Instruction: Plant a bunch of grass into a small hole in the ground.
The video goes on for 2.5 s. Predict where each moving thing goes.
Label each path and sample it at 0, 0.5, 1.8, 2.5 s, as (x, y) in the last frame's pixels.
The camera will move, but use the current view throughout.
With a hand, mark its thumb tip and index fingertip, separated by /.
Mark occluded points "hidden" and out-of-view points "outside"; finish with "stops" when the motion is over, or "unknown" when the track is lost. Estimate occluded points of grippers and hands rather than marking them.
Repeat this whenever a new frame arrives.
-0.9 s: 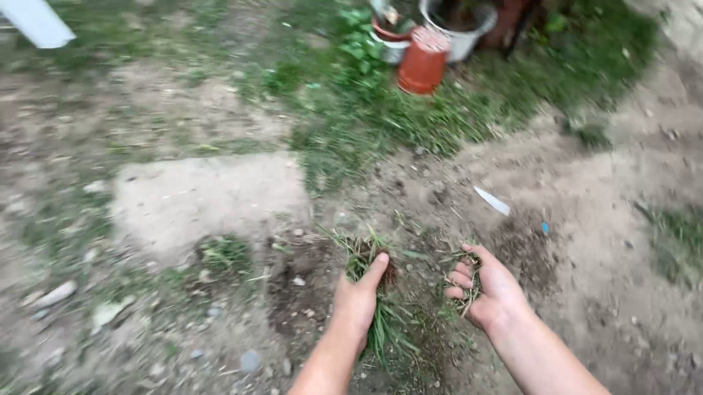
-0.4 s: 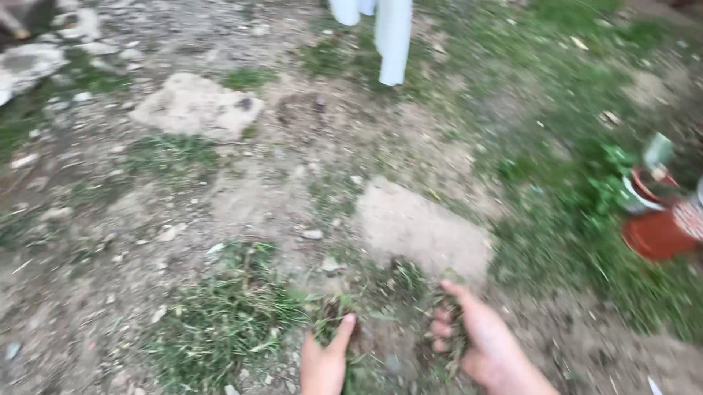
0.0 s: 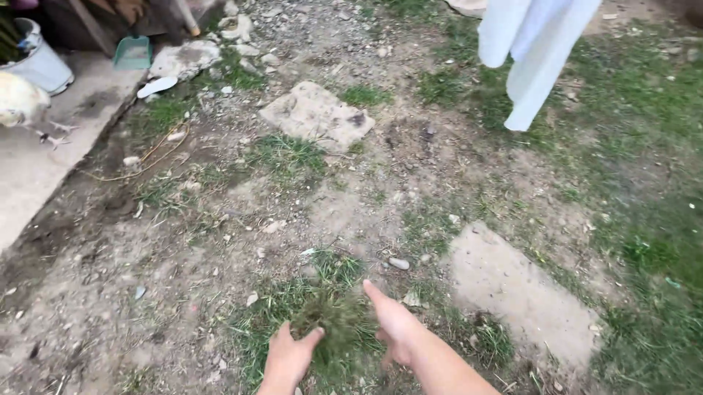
small dark green grass tuft: (489, 340) hidden (484, 307) (472, 311)
left hand: (322, 329)/(289, 324) (390, 307)/(385, 309) (478, 317)/(471, 314) (431, 304)/(429, 304)
right hand: (369, 283)/(372, 297) (493, 290)/(480, 297) (485, 310)/(490, 312) (465, 294)/(455, 297)

